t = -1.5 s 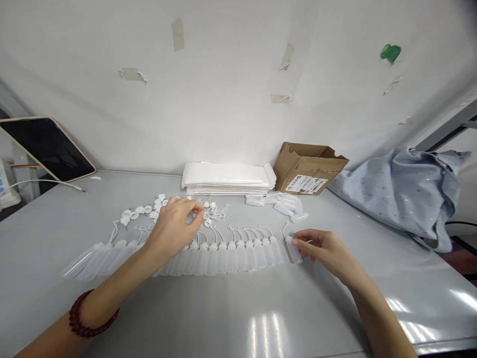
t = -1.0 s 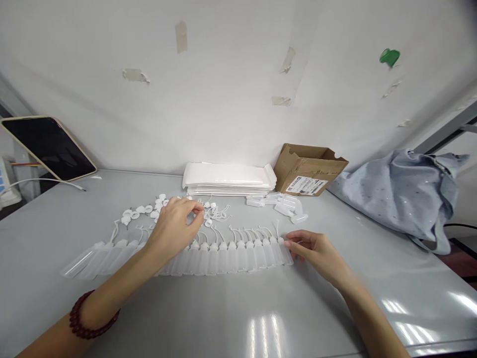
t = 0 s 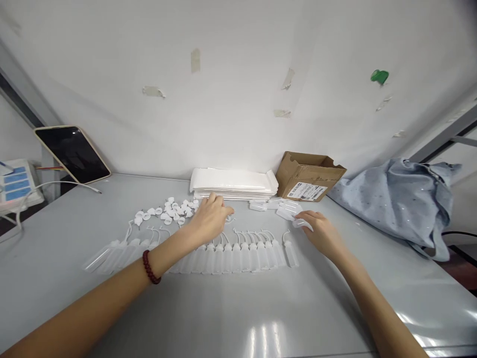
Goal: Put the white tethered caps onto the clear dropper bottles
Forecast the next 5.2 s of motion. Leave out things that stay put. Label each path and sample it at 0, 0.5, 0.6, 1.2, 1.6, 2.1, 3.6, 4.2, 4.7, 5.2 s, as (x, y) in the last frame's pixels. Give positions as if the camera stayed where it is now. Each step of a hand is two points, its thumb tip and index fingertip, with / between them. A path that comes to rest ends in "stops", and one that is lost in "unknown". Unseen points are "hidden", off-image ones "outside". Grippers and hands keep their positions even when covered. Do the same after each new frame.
clear dropper bottle: (302, 224) (301, 224) (305, 217) (234, 232) (237, 230) (235, 233) (239, 247) (266, 315) (211, 336) (163, 324)
white tethered cap: hidden hidden (229, 205) (223, 228) (223, 230) (227, 231) (238, 232) (265, 291) (214, 309) (172, 296)
left hand: (223, 214)/(233, 214) (228, 211)/(232, 213) (228, 204)/(231, 205) (225, 222)/(219, 239) (225, 225)/(219, 240) (228, 228)/(224, 243) (237, 262)/(243, 231) (265, 334)/(267, 297) (200, 353)/(217, 320) (152, 345)/(174, 294)
right hand: (306, 225)/(293, 220) (303, 224)/(294, 220) (299, 218)/(293, 215) (238, 240)/(230, 228) (242, 238)/(241, 214) (237, 236)/(240, 235) (237, 241)/(237, 235) (263, 307)/(260, 296) (214, 342)/(208, 325) (176, 339)/(172, 311)

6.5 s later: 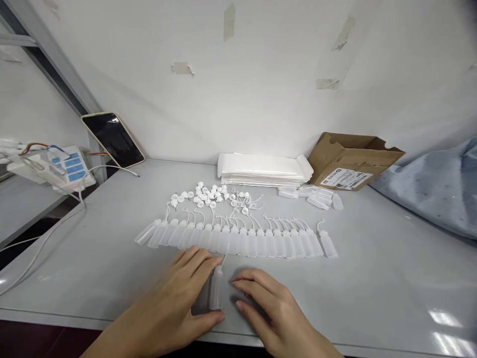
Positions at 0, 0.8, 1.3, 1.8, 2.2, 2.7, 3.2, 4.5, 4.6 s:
clear dropper bottle: hidden hidden hidden (289, 193) (301, 184) (264, 232) (281, 220) (267, 241) (266, 242)
white tethered cap: hidden hidden (237, 187) (225, 180) (231, 186) (257, 222) (262, 223) (267, 230) (265, 229)
left hand: (214, 308)/(225, 265) (240, 204)/(244, 206) (242, 190)/(242, 194) (225, 178)/(224, 178) (233, 186)/(231, 187) (251, 219)/(258, 223) (254, 226)/(261, 228) (268, 234)/(268, 230) (266, 234)/(267, 232)
right hand: (241, 304)/(226, 288) (310, 191)/(304, 192) (305, 191)/(299, 192) (286, 194)/(282, 193) (296, 188)/(293, 182) (261, 243)/(252, 229) (281, 220)/(283, 217) (267, 243)/(265, 222) (267, 243)/(263, 222)

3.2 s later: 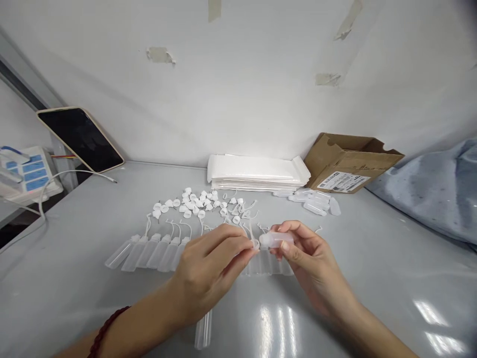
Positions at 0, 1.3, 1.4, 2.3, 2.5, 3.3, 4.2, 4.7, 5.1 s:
clear dropper bottle: (203, 330) (203, 330) (203, 330) hidden hidden (201, 327) (189, 317) (189, 321) (187, 313)
white tethered cap: hidden hidden hidden hidden hidden (209, 296) (203, 290) (201, 291) (201, 286)
clear dropper bottle: (278, 240) (261, 267) (260, 269) (226, 340) (220, 338) (216, 324) (206, 318) (203, 322) (200, 318)
white tethered cap: (256, 246) (261, 254) (259, 252) (229, 308) (228, 309) (219, 296) (212, 292) stops
left hand: (246, 248)/(255, 253) (263, 259)/(263, 255) (261, 257)/(261, 255) (209, 338)/(231, 315) (206, 341)/(227, 311) (197, 341)/(213, 304) (187, 349)/(204, 288) (189, 350)/(200, 293) (189, 341)/(199, 284)
right hand: (278, 241)/(280, 235) (262, 269)/(259, 244) (262, 269)/(257, 245) (221, 328)/(216, 329) (226, 320)/(220, 324) (213, 318)/(213, 299) (206, 314)/(206, 290) (206, 320)/(203, 296) (208, 318)/(202, 307)

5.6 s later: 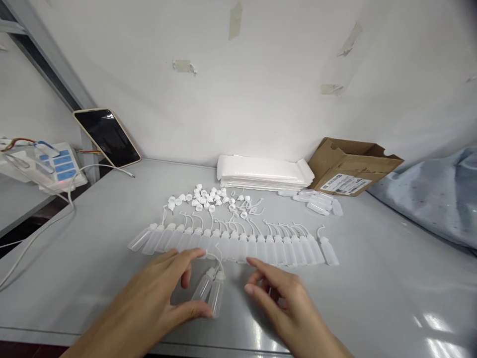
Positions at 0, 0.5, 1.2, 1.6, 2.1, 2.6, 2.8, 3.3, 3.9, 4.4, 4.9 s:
clear dropper bottle: (285, 193) (285, 193) (285, 193) (285, 194) (271, 229) (268, 233) (270, 235) (277, 239) (247, 280) (235, 303) (231, 296)
white tethered cap: hidden hidden (240, 206) (239, 193) (255, 212) (262, 221) (264, 223) (277, 220) (250, 258) (239, 279) (235, 274)
left hand: (206, 297)/(204, 257) (228, 214)/(228, 220) (244, 208)/(243, 211) (245, 193)/(241, 195) (260, 212)/(257, 217) (264, 221)/(265, 234) (263, 221)/(266, 235) (276, 253)/(281, 218) (244, 287)/(257, 264) (230, 306)/(242, 290) (226, 306)/(236, 285)
right hand: (251, 283)/(241, 262) (305, 204)/(301, 206) (306, 191)/(297, 192) (284, 196)/(281, 191) (274, 235)/(263, 221) (272, 243)/(269, 220) (271, 243)/(267, 222) (282, 238)/(272, 219) (256, 272)/(247, 272) (251, 281)/(240, 281) (235, 310)/(234, 285)

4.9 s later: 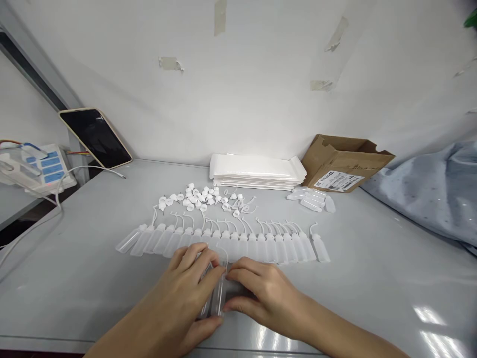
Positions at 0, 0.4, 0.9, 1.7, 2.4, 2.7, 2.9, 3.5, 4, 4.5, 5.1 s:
clear dropper bottle: hidden hidden hidden (295, 197) (295, 197) (296, 197) (295, 198) (276, 209) (257, 232) (265, 240) (265, 236)
white tethered cap: hidden hidden hidden hidden hidden hidden (229, 207) (240, 207) (250, 225) (261, 223) (265, 218)
left hand: (213, 306)/(224, 285) (215, 309)/(226, 282) (219, 308)/(227, 280) (215, 289)/(217, 257) (226, 205)/(229, 209) (227, 212)/(226, 219) (231, 210)/(228, 219) (243, 207)/(242, 213) (247, 220)/(250, 228) (257, 241)/(264, 224) (267, 251)/(272, 221)
right hand: (221, 310)/(222, 285) (220, 318)/(220, 280) (222, 315)/(219, 278) (226, 309)/(224, 278) (300, 191)/(296, 194) (302, 197)/(293, 195) (301, 198)/(288, 195) (275, 216)/(271, 202) (262, 241)/(254, 216) (267, 233)/(258, 222) (271, 228)/(261, 214)

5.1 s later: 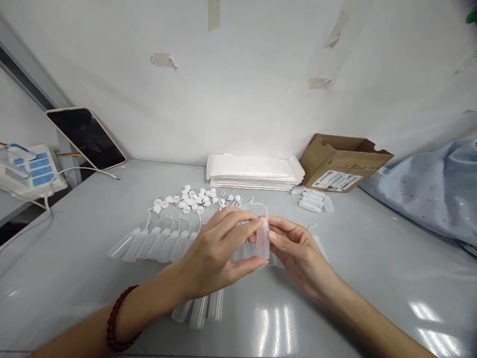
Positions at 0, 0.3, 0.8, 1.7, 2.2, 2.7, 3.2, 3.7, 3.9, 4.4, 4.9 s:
clear dropper bottle: (262, 242) (261, 247) (244, 289) (231, 299) stops
white tethered cap: (263, 222) (262, 228) (246, 267) (232, 275) stops
clear dropper bottle: hidden hidden hidden hidden hidden hidden (309, 203) (310, 204) (310, 203) (310, 199) (305, 194)
white tethered cap: hidden hidden hidden hidden hidden hidden hidden (239, 201) (235, 196) (228, 195) (220, 185)
left hand: (264, 256)/(270, 226) (262, 259)/(267, 229) (241, 300)/(248, 271) (226, 311)/(232, 295) (219, 316)/(225, 300) (217, 240)/(220, 250) (245, 208)/(241, 209) (241, 199)/(240, 206) (234, 196)/(237, 202) (228, 195)/(229, 201) (221, 185)/(225, 186)
right hand: (269, 233)/(258, 218) (264, 241)/(261, 229) (242, 286)/(243, 280) (235, 300)/(235, 297) (231, 296)/(233, 295) (269, 254)/(272, 265) (307, 197)/(298, 197) (304, 202)/(301, 201) (305, 204)/(301, 202) (304, 196)/(299, 189) (308, 198)/(300, 186)

